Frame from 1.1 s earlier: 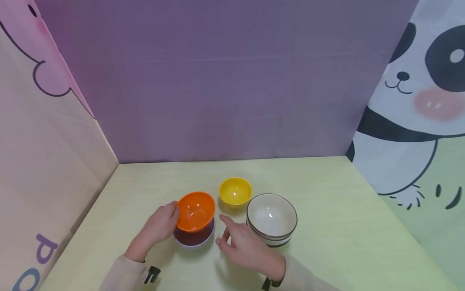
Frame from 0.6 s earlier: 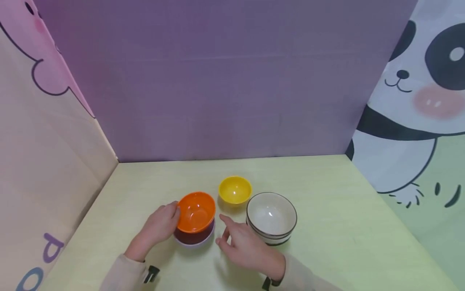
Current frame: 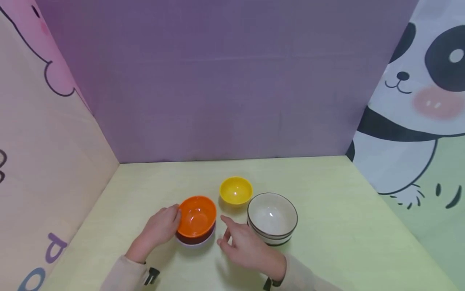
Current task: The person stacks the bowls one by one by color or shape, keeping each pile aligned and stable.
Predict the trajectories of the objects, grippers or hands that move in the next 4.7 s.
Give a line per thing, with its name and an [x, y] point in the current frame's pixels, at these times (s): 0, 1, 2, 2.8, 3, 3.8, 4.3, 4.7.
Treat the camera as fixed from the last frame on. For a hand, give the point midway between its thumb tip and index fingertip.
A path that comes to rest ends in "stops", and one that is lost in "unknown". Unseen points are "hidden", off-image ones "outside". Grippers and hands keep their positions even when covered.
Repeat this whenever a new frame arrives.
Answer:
right hand: [219, 229] [217, 229] [216, 216] stops

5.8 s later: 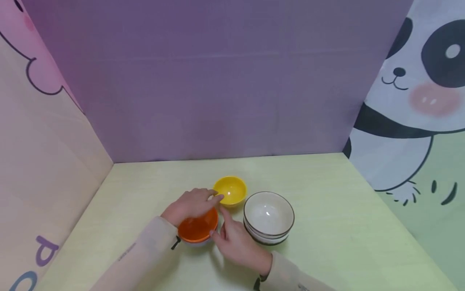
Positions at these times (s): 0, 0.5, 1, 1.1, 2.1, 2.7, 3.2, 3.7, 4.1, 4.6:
yellow plastic bowl: [230, 191] [216, 191] [196, 188] [190, 189] [185, 192] [187, 188] [186, 186] [187, 189] [188, 195] [192, 203]
left hand: [221, 196] [206, 190] [184, 188] [179, 187] [171, 190] [172, 186] [171, 183] [172, 185] [174, 189] [178, 195]

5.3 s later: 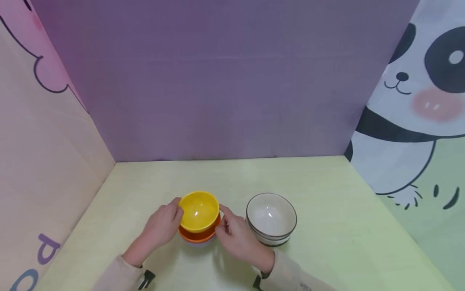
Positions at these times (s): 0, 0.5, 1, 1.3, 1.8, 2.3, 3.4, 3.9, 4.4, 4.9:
left hand: [184, 203] [185, 210] [187, 215] [188, 212] [190, 211] [189, 209] [191, 209] [192, 206] [241, 238] [253, 224]
right hand: [218, 215] [218, 219] [216, 219] [218, 215] [220, 215] [219, 214] [219, 214] [224, 214] [292, 203] [289, 209]

